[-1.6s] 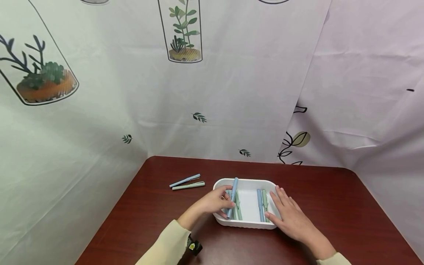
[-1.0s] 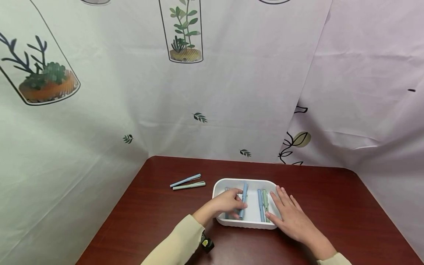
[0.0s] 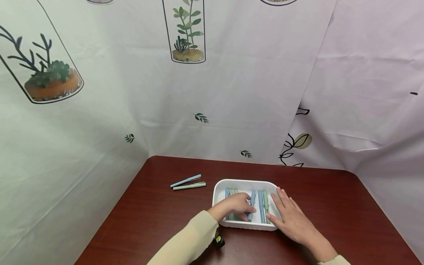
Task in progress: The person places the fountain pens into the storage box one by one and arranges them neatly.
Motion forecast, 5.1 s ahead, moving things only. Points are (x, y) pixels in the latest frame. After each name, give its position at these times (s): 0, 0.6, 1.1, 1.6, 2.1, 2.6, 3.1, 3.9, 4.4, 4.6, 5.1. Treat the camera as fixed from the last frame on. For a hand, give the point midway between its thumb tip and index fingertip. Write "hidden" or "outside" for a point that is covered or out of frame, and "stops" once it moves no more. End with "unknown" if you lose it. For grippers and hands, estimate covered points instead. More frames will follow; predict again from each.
left hand: (252, 209) (255, 210) (257, 216) (253, 204) (240, 193) (216, 188) (197, 187) (191, 190) stops

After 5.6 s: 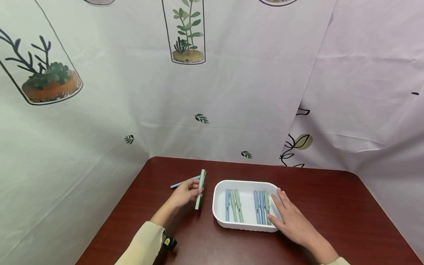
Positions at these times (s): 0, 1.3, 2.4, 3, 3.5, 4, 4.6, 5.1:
light green fountain pen: (200, 189) (228, 196) (239, 200) (244, 201) (248, 203) (248, 205) stops
left hand: (198, 188) (227, 193) (239, 197) (244, 199) (248, 203) (249, 206) stops

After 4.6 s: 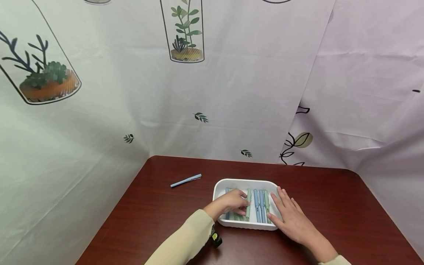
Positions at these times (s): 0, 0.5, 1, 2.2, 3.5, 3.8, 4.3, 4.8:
left hand: (248, 205) (249, 205) (250, 207) (241, 196) (204, 177) (194, 173) (186, 175) (183, 178)

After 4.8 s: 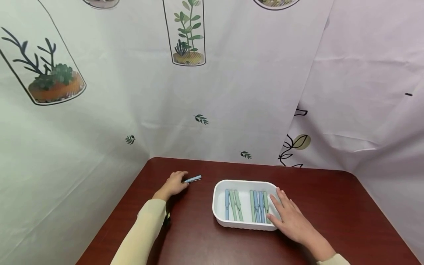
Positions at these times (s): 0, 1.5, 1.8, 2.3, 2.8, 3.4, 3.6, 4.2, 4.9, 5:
light blue fountain pen: (187, 181) (192, 181) (196, 184) (207, 189) (213, 196) (224, 196) (225, 197) (231, 197) (235, 198) (235, 198)
left hand: (184, 179) (188, 182) (194, 185) (206, 190) (213, 198) (223, 198) (225, 200) (231, 201) (235, 201) (235, 201)

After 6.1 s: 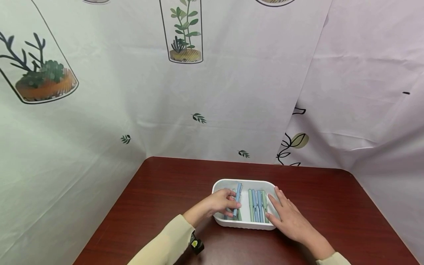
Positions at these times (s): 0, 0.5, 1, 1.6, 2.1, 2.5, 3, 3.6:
light blue fountain pen: (237, 200) (238, 201) (239, 202) (242, 203) (245, 203) stops
left hand: (237, 204) (239, 204) (240, 204) (242, 207) (244, 207) (245, 208) (244, 209) (242, 206)

